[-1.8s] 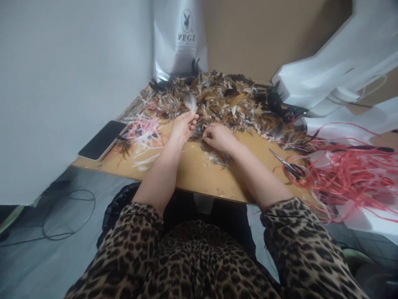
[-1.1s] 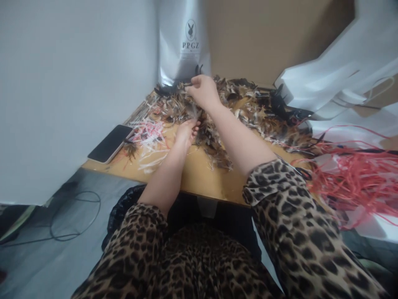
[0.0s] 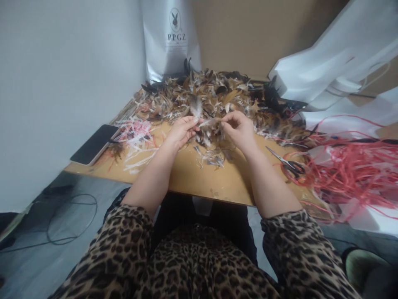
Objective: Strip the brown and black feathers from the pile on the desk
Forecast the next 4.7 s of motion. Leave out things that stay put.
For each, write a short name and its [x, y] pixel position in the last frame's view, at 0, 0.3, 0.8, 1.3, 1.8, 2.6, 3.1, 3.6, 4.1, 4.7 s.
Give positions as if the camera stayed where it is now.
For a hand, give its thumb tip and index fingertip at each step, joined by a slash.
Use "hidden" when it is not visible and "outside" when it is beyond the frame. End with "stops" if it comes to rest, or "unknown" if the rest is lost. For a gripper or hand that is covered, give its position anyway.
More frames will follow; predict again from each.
bunch of brown and white feathers: [196, 108] [199, 112] [204, 115] [211, 114] [210, 115] [213, 116] [212, 117] [205, 114] [204, 114] [206, 118]
left hand: [200, 120]/[199, 121] [200, 125]/[200, 124] [204, 128]/[202, 128] [211, 127]/[209, 129] [210, 129]/[210, 129] [214, 131]/[211, 133] [214, 132]/[213, 133] [209, 125]/[206, 126] [207, 125]/[205, 126] [210, 131]/[210, 131]

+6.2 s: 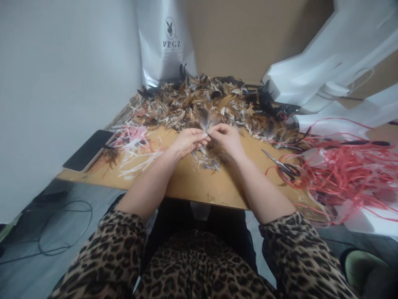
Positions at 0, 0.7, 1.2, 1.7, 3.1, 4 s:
bunch of brown and white feathers: [204, 121] [196, 116] [196, 116] [195, 116] [202, 121] [193, 114]
left hand: [208, 136]/[208, 136] [200, 127]/[198, 128] [201, 129]/[199, 129] [199, 128]/[198, 128] [205, 134]/[205, 133] [197, 125]/[196, 125]
right hand: [206, 131]/[209, 133] [224, 136]/[221, 135] [219, 143]/[215, 143] [220, 140]/[220, 142] [205, 129]/[210, 130] [219, 129]/[219, 129]

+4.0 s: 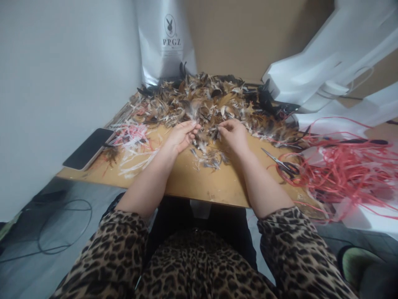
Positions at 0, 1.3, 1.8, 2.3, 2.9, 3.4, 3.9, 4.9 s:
bunch of brown and white feathers: [193, 112] [198, 117] [201, 116] [205, 119] [197, 113] [198, 116] [203, 120] [205, 119]
left hand: [197, 123]/[197, 124] [202, 129]/[202, 128] [205, 129]/[204, 130] [208, 131]/[209, 132] [202, 124]/[199, 127] [203, 127]/[202, 128] [206, 132]/[207, 132] [209, 134]/[208, 135]
right hand: [220, 128]/[219, 128] [205, 132]/[203, 130] [212, 122]/[212, 127] [208, 125]/[213, 130] [211, 141]/[211, 143] [212, 128]/[215, 136] [210, 124]/[217, 133] [207, 127]/[213, 132]

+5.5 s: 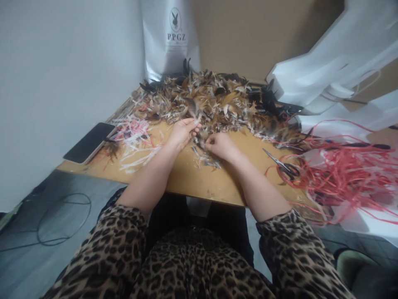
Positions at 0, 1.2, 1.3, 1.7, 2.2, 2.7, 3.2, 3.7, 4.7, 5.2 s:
bunch of brown and white feathers: [195, 110] [206, 117] [206, 117] [206, 115] [205, 116] [191, 107] [190, 106] [196, 112] [195, 111] [202, 115]
brown feather: hidden hidden hidden hidden hidden hidden [208, 130] [213, 125] [210, 121] [214, 120]
left hand: [201, 121]/[199, 122] [209, 129]/[209, 130] [209, 129]/[209, 130] [209, 128]/[208, 130] [211, 129]/[210, 132] [196, 116]/[195, 119] [195, 117]/[194, 117] [201, 125]/[202, 125] [202, 121]/[202, 122] [207, 127]/[208, 128]
right hand: [205, 146]/[208, 148] [213, 123]/[214, 126] [212, 124]/[214, 127] [210, 123]/[211, 126] [208, 123]/[211, 128] [208, 132]/[208, 133] [215, 131]/[214, 132] [222, 127]/[221, 127] [210, 126]/[212, 129] [216, 121]/[219, 128]

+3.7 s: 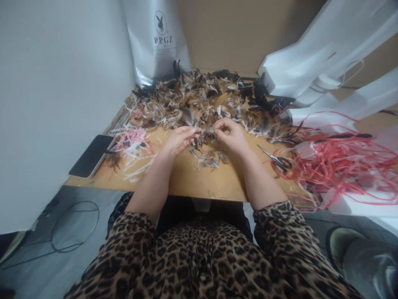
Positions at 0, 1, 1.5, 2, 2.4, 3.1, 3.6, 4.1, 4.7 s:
bunch of brown and white feathers: [190, 119] [189, 118] [196, 122] [201, 125] [200, 123] [200, 123] [180, 114] [180, 114] [184, 115]
left hand: [196, 131]/[197, 131] [197, 127]/[197, 129] [202, 132]/[203, 133] [204, 136]/[205, 137] [205, 135]/[204, 137] [206, 135]/[205, 139] [189, 122]/[190, 124] [190, 123]/[190, 124] [192, 125]/[192, 125]
right hand: [216, 131]/[215, 131] [205, 132]/[207, 135] [209, 127]/[213, 132] [207, 131]/[213, 137] [206, 131]/[208, 135] [205, 131]/[207, 134] [203, 137]/[203, 138] stops

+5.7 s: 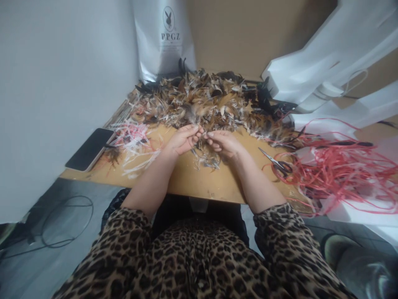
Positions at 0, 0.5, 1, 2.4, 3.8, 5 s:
bunch of brown and white feathers: [192, 116] [197, 119] [202, 122] [203, 122] [202, 123] [198, 120]
left hand: [200, 128]/[200, 129] [202, 131]/[202, 132] [207, 134]/[208, 135] [209, 135]/[208, 137] [208, 134]/[209, 135] [205, 131]/[204, 134]
right hand: [208, 134]/[205, 138] [206, 144]/[208, 144] [210, 127]/[213, 131] [207, 129]/[211, 132] [209, 128]/[211, 131] [206, 127]/[206, 130]

